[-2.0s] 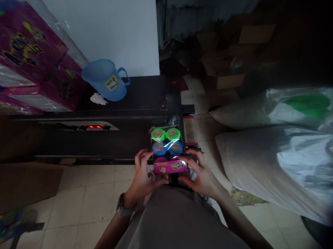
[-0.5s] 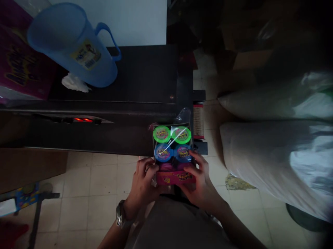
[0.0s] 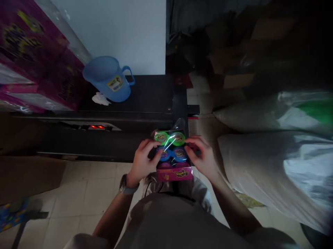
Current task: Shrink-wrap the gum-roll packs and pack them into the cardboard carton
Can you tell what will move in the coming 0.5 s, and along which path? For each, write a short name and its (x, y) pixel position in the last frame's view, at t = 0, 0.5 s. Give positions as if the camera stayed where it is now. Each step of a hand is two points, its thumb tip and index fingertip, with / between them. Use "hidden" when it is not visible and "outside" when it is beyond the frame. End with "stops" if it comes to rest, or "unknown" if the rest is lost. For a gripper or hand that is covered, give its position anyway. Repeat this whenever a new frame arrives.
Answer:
right hand: (187, 148)/(185, 143) (182, 144)/(177, 136)

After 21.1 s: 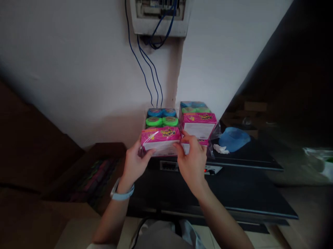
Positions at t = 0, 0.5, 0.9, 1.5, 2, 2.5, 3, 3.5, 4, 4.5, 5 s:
pink gum-roll pack with green rolls in the middle row: (161, 133) (160, 204) (166, 202) (165, 193) (164, 192) (165, 191) stops
left hand: (153, 148)/(149, 137) outside/(135, 229) (150, 233)/(152, 218) (157, 218)/(156, 200) (159, 217)/(155, 204) (156, 213)/(155, 203) (154, 214)/(155, 199) (155, 216)/(153, 200) (156, 215)/(155, 201) (156, 216)/(155, 201) (154, 215)/(154, 203)
right hand: (178, 142)/(180, 143) outside (185, 243)/(178, 239) (167, 221)/(171, 202) (168, 220)/(170, 203) (166, 219)/(169, 202) (167, 218)/(167, 202) (172, 219)/(168, 203) (169, 220)/(172, 200) (174, 219)/(178, 200) (180, 215)/(179, 204)

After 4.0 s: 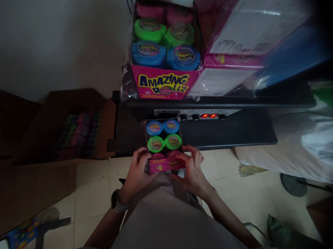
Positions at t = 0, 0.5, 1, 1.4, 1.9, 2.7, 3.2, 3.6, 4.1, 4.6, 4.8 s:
left hand: (155, 167)/(152, 157) (156, 167)/(152, 157) (152, 168)/(152, 160) (157, 167)/(153, 157) (158, 167)/(158, 152) (159, 167)/(156, 153) (160, 166)/(155, 153) (161, 165)/(156, 152) (163, 166)/(155, 152) (152, 139)/(151, 133) (152, 132)/(144, 122)
right hand: (171, 171)/(174, 155) (175, 167)/(179, 152) (181, 163)/(182, 155) (167, 171)/(169, 151) (169, 163)/(169, 153) (174, 166)/(169, 153) (172, 146)/(169, 139) (170, 143)/(166, 138) (170, 149)/(169, 140) (168, 129)/(166, 123) (168, 129)/(165, 123)

